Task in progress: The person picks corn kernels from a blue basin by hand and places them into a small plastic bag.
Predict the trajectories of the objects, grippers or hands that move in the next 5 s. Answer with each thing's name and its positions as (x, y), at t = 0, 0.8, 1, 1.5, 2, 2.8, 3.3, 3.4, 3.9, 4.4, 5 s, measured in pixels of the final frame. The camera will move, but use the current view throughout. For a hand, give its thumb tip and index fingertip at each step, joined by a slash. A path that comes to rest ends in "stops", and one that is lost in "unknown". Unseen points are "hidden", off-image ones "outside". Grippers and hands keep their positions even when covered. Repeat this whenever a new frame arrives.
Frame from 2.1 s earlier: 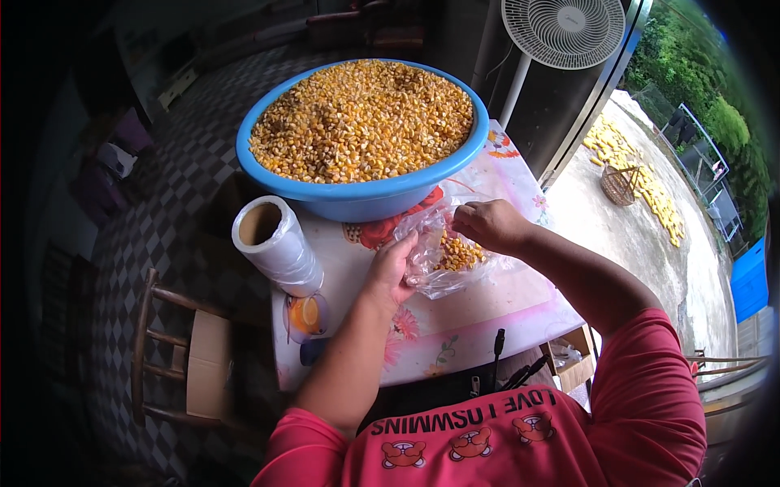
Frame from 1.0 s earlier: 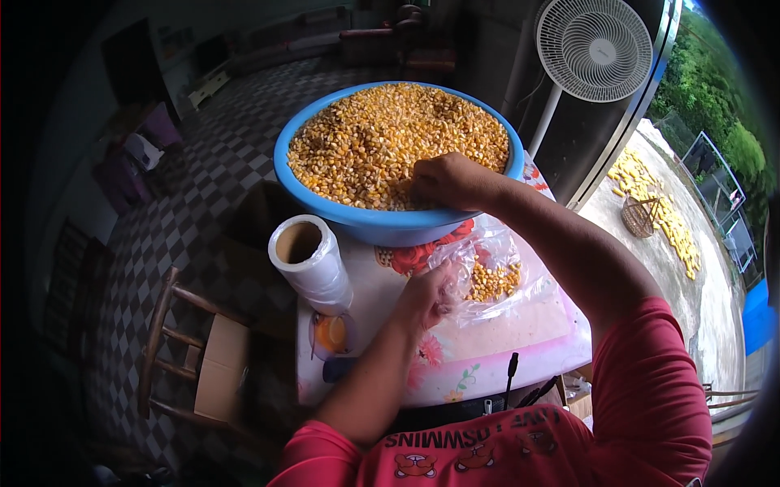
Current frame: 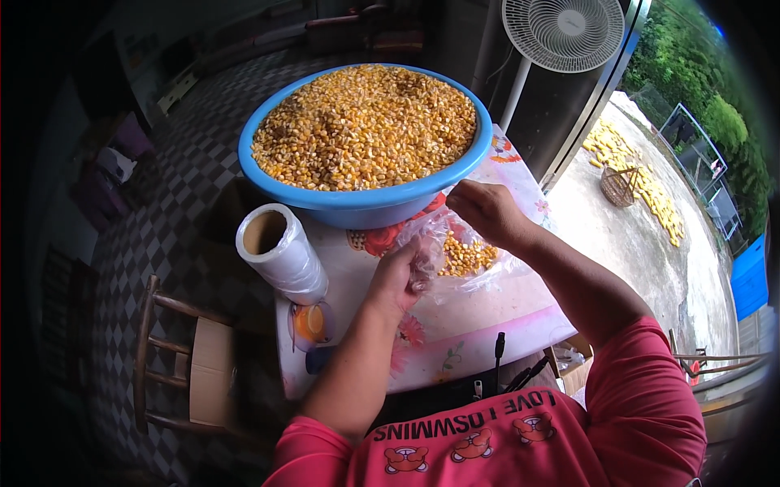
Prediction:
right hand: (453, 203)/(455, 203) (468, 208)/(463, 202) (427, 169)/(425, 162) (346, 178)/(347, 168) (391, 145)/(398, 145) (478, 210)/(481, 208) (399, 157)/(407, 148) (384, 163)/(393, 153) (393, 136)/(401, 135) (457, 215)/(467, 208) (460, 201)/(462, 198)

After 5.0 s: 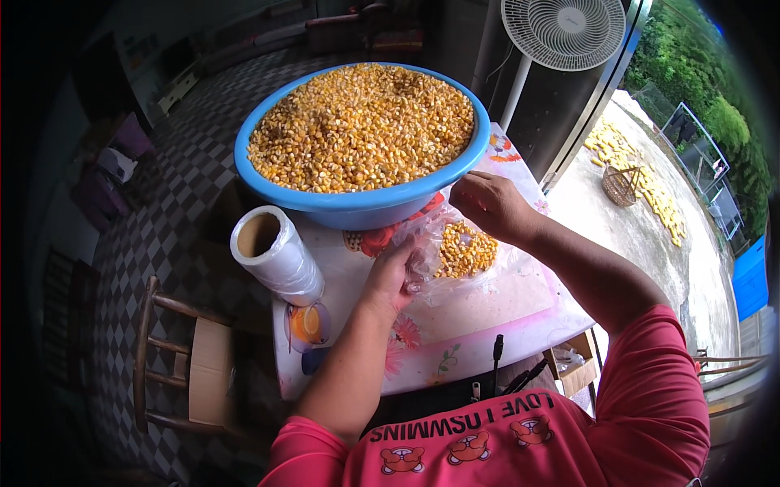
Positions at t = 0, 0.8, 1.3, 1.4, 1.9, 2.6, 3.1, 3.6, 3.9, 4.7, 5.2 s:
clear plastic bag with corn kernels: (459, 250) (459, 249) (459, 247) (461, 248) (444, 255) (459, 247) (459, 247) (460, 248) (454, 253) (455, 248) (462, 250)
right hand: (457, 202)/(459, 198) (370, 173)/(381, 167) (409, 153)/(417, 152) (428, 173)/(436, 170) (445, 241)/(455, 233) (418, 159)/(420, 154) (390, 169)/(400, 167) (429, 145)/(437, 148) (457, 219)/(465, 215) (498, 224)/(493, 206) (525, 253)/(525, 247)

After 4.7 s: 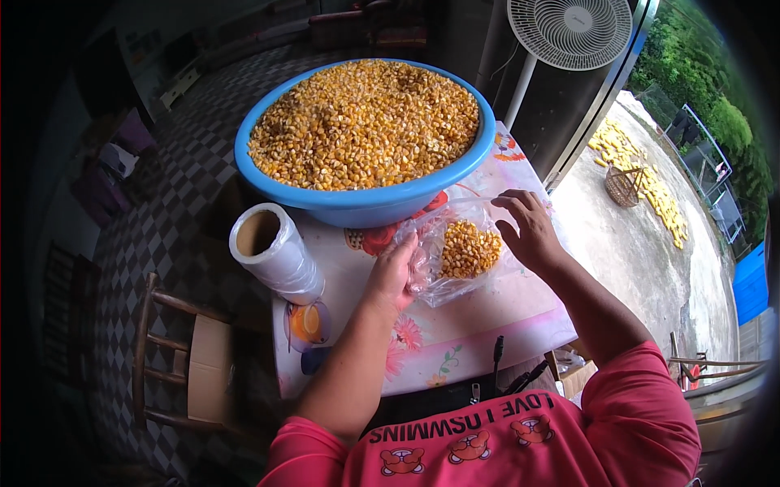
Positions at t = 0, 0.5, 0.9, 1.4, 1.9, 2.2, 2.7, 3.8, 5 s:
clear plastic bag with corn kernels: (459, 248) (466, 250) (463, 250) (456, 260) (498, 263) (501, 257) (494, 278) (499, 285) (542, 267)
left hand: (413, 235)/(425, 233) (413, 233)/(418, 239) (409, 240)/(413, 239) (371, 313)/(366, 307) (434, 249)/(428, 247) (487, 242)/(483, 215) (490, 264)/(490, 235) (497, 252)/(489, 243) (440, 258)/(439, 252)
right hand: (503, 224)/(499, 206) (530, 254)/(529, 248) (522, 252)/(522, 248) (517, 261)/(517, 257) (552, 257)/(551, 235) (532, 251)/(526, 246) (506, 256)/(494, 250) (505, 236)/(499, 223) (578, 235)/(578, 232)

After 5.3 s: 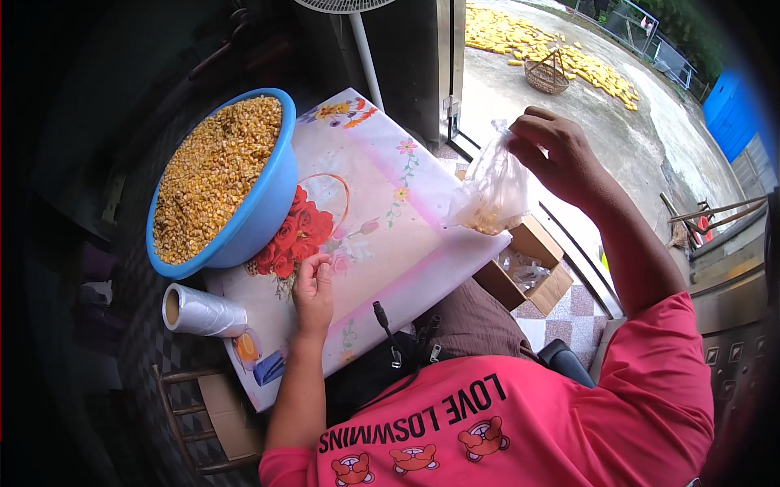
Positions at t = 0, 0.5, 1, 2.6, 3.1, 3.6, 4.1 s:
clear plastic bag with corn kernels: (490, 192) (537, 219) (479, 218) hidden hidden hidden hidden
empty clear plastic bag: hidden hidden hidden hidden hidden (256, 414) (274, 405)
left hand: (324, 264)/(326, 260) (339, 276)/(342, 272) unknown
right hand: (512, 143)/(514, 143) (545, 188)/(543, 194) (492, 201)/(489, 204) (515, 192)/(510, 187) (418, 213)/(408, 208) (423, 213)/(411, 208) (420, 216)/(408, 214)

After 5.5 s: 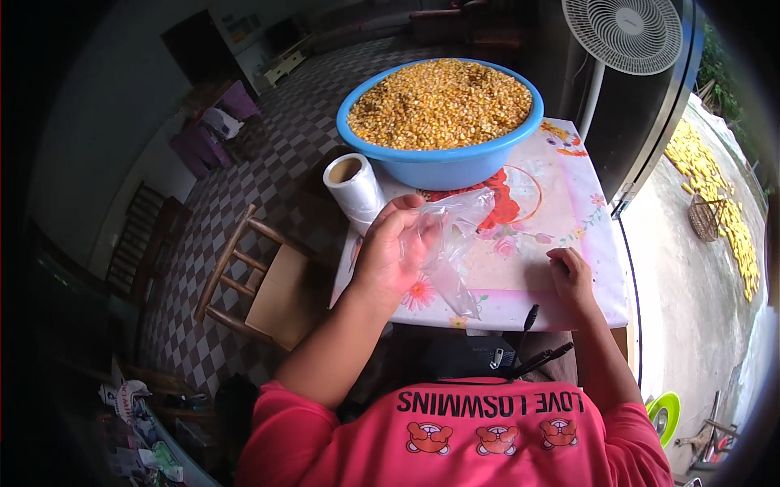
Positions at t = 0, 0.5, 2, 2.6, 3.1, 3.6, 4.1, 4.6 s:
empty clear plastic bag: (448, 241) (500, 216) (487, 219) (501, 223) (502, 228) (515, 248) (507, 255) (501, 259)
left hand: (413, 212)/(416, 202) (461, 211)/(461, 201) (438, 217)/(446, 224) (470, 252)/(464, 267) (487, 256)/(498, 268) (474, 261)/(475, 271) (444, 231)/(449, 237) (475, 258)/(468, 264)
right hand: (557, 264)/(554, 257) (555, 263)/(552, 246) (539, 238)/(531, 233) (570, 227)/(561, 227) (537, 246)/(530, 229) (545, 266)/(541, 271) (553, 282)/(549, 283) (510, 282)/(500, 243)

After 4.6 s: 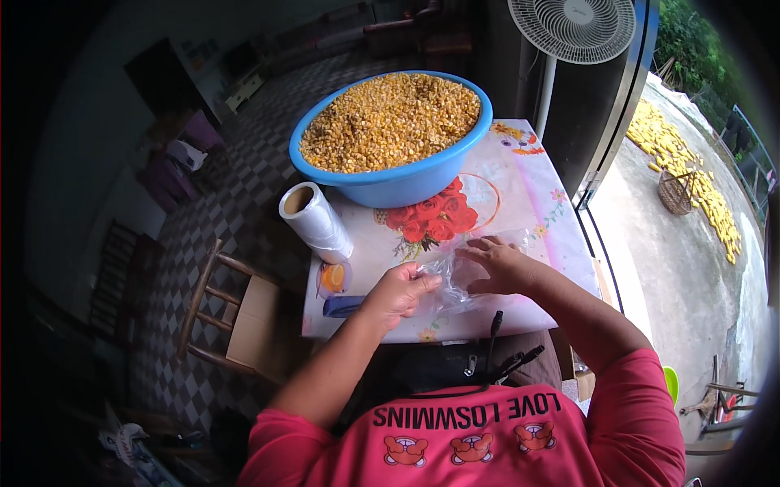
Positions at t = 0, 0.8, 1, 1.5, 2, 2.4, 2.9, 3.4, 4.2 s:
empty clear plastic bag: (463, 268) (466, 264) (465, 254) (467, 250) (479, 240) (482, 254) (483, 248) stops
left hand: (435, 271)/(431, 277) (412, 250)/(407, 247) (418, 251)/(415, 247) (427, 242)/(432, 238) (441, 224)/(445, 221) (435, 227)/(445, 226) (439, 225)/(451, 224) (440, 222)/(452, 220) (438, 218)/(449, 217)
right hand: (477, 289)/(462, 251) (495, 283)/(479, 282) (473, 275)/(460, 270) (466, 290)/(453, 283) (494, 263)/(483, 253) (477, 115)/(481, 113) (439, 89)/(444, 84) (420, 115)/(423, 108) (424, 116)/(435, 116)

